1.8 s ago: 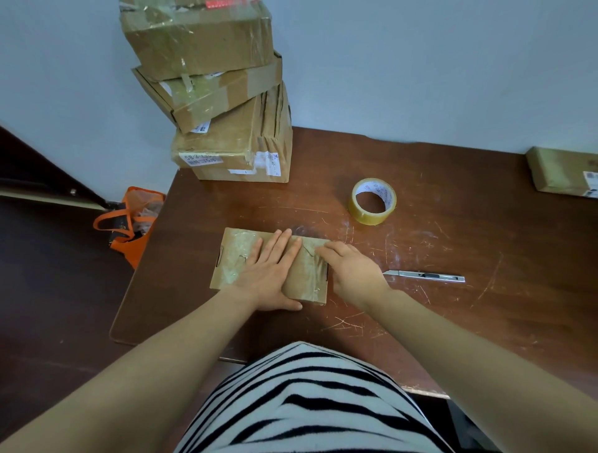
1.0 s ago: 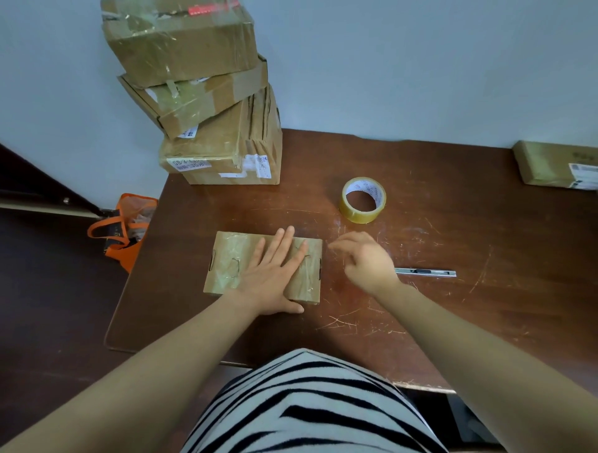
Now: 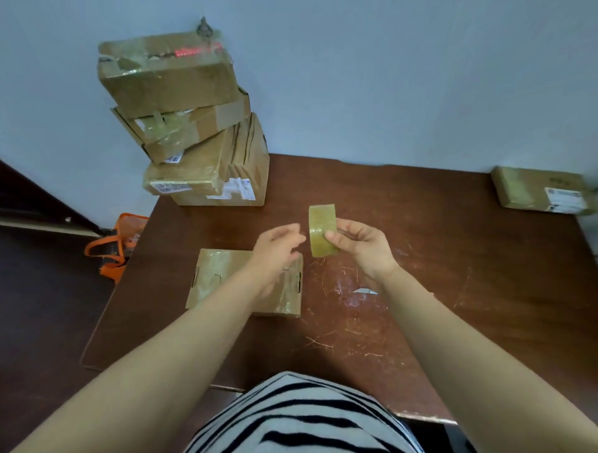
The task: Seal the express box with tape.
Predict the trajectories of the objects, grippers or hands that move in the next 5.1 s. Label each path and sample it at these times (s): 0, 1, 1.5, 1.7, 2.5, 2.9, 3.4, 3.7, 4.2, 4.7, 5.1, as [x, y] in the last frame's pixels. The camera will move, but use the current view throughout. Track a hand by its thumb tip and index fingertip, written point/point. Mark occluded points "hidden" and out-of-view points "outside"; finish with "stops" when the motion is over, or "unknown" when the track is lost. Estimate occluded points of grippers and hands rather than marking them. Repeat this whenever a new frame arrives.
roll of clear yellowish packing tape: [322, 230] [322, 221] [320, 220] [317, 222] [310, 249] [312, 247] [314, 241] [299, 245] [362, 270] [442, 265] [448, 243]
left hand: [303, 238]/[300, 226] [313, 229]/[321, 221] [306, 218]/[312, 215] [306, 224]/[314, 218] [303, 233]/[307, 237] [313, 217]/[313, 223] [301, 220]/[301, 221] [279, 212]/[282, 214] [297, 214]/[293, 216] [307, 213]/[306, 215] [317, 240]/[314, 237]
right hand: [325, 237]/[322, 224] [313, 247]/[312, 238] [307, 255]/[300, 244] [304, 240]/[302, 238] [323, 218]/[309, 222] [316, 219]/[307, 220] [310, 223]/[306, 221] [305, 233]/[307, 256] [356, 242]/[364, 266] [414, 237]/[427, 249] [412, 236]/[417, 224]

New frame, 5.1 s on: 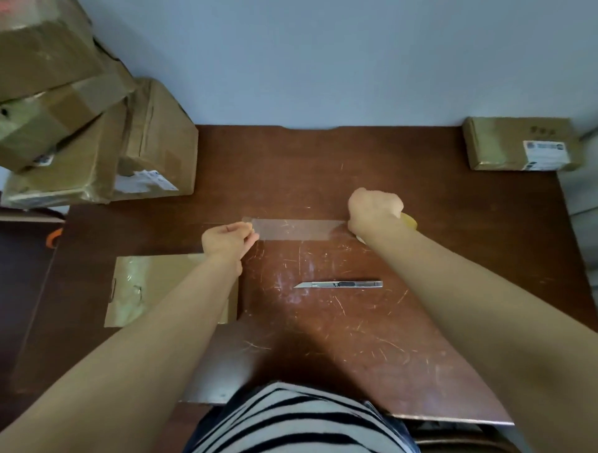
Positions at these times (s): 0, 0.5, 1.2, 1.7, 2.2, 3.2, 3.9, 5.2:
roll of clear yellowish packing tape: [397, 225] [375, 226] stops
silver utility knife: [340, 284] [340, 284] [337, 287] [306, 247] [311, 278] hidden [244, 304] [244, 304]
cut strip of clear tape: hidden hidden hidden hidden [279, 232] [206, 257] [209, 255] [212, 264]
left hand: [248, 234]/[247, 230] [252, 228]/[250, 227] [261, 225]/[257, 223] [258, 223]/[257, 223] [255, 221]/[256, 217] [189, 254]/[188, 240] [194, 245]/[184, 231] [184, 253]/[198, 243]
right hand: [358, 219]/[365, 203] [298, 259]/[319, 231] [336, 293]/[331, 282] [313, 253]/[312, 271] [311, 282]/[315, 288] [220, 268]/[222, 267] [215, 265]/[228, 257] [214, 270]/[239, 280]

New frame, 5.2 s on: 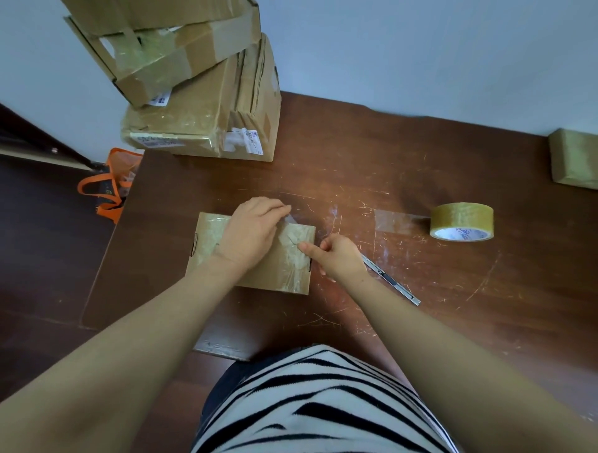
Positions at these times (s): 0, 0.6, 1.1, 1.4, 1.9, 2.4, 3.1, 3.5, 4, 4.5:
roll of clear yellowish packing tape: [462, 221] [462, 221] [462, 221] [462, 221] [462, 221] [462, 221] [462, 221] [462, 221] [462, 221] [449, 229]
left hand: [275, 219]/[283, 211] [274, 224]/[280, 206] [320, 278]/[305, 228] [319, 292]/[303, 250] [297, 231]/[287, 207] [309, 283]/[308, 246] [311, 251]/[297, 229] [311, 262]/[295, 231] [320, 252]/[302, 209] [359, 228]/[355, 198]
right hand: [298, 240]/[322, 254] [302, 241]/[316, 250] [314, 230]/[307, 224] [312, 232]/[307, 227] [313, 233]/[308, 228] [310, 234]/[306, 229] [310, 234]/[306, 229] [310, 234]/[305, 229] [419, 189]/[412, 182] [441, 218]/[440, 220]

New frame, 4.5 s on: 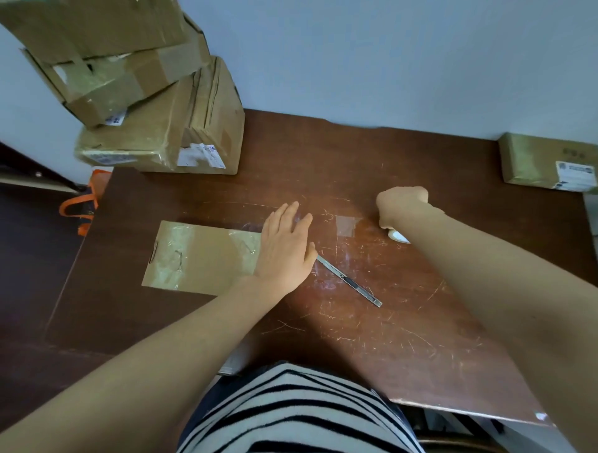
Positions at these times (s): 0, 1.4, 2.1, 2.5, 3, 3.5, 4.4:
roll of clear yellowish packing tape: [404, 231] [420, 239] [432, 262] [414, 254] [413, 242] stops
silver utility knife: [348, 280] [348, 280] [348, 280] [348, 280] [348, 280] [351, 280] [327, 267]
left hand: [312, 233]/[309, 205] [335, 210]/[339, 213] [308, 205]/[309, 211] [298, 208]/[299, 213] [295, 211]/[299, 214] [303, 212]/[303, 215] [301, 195]/[301, 197]
right hand: [395, 220]/[393, 222] [372, 205]/[383, 214] [411, 233]/[421, 229] [397, 223]/[399, 228] [330, 257]/[347, 234] [349, 288]/[349, 283] [333, 255]/[331, 250]

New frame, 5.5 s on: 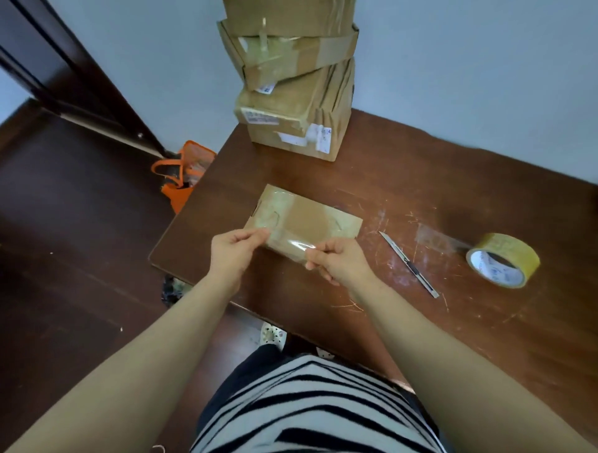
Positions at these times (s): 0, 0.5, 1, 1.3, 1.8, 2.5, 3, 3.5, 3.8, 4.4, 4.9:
cut strip of clear tape: [288, 242] [249, 214] [256, 212] [258, 212] [262, 214] [269, 214] [269, 214] [269, 214] hidden hidden hidden
left hand: [268, 232]/[266, 229] [247, 210]/[245, 207] [254, 204]/[253, 202] [256, 207]/[255, 203] [259, 210]/[234, 200] [279, 233]/[276, 208] [277, 235]/[264, 200] [279, 236]/[256, 199] [288, 249]/[284, 212] [250, 211]/[258, 207] [261, 199]/[265, 212]
right hand: [308, 253]/[311, 259] [283, 221]/[288, 230] [292, 218]/[290, 229] [298, 223]/[292, 230] [299, 225]/[293, 235] [292, 251]/[302, 229] [287, 263]/[294, 236] [294, 264]/[294, 232] [286, 267]/[303, 230] [250, 236]/[255, 202] [266, 258]/[277, 210]

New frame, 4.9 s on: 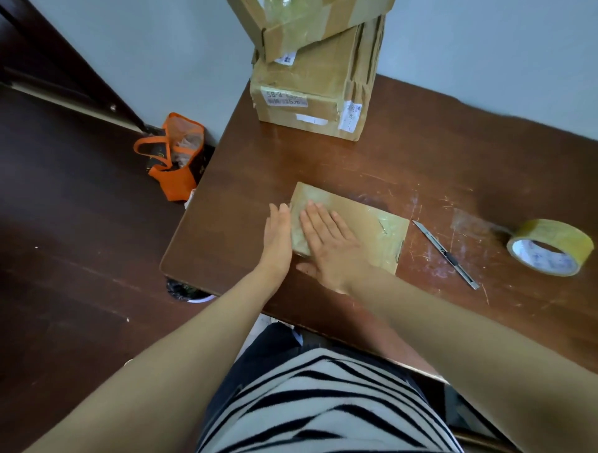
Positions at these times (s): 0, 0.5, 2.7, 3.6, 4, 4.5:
roll of clear yellowish packing tape: [549, 248] [549, 248] [550, 246] [483, 312] [418, 280] [418, 280]
small flat cardboard box: [346, 233] [346, 233] [357, 226] stops
left hand: [288, 197]/[284, 206] [321, 244]/[309, 208] [413, 225]/[400, 194] [440, 209]/[441, 214] [400, 175]/[392, 186] [394, 180]/[387, 188]
right hand: [295, 261]/[304, 208] [338, 241]/[346, 201] [511, 237]/[517, 234] [474, 251]/[463, 266] [417, 254]/[415, 237] [411, 242]/[411, 236]

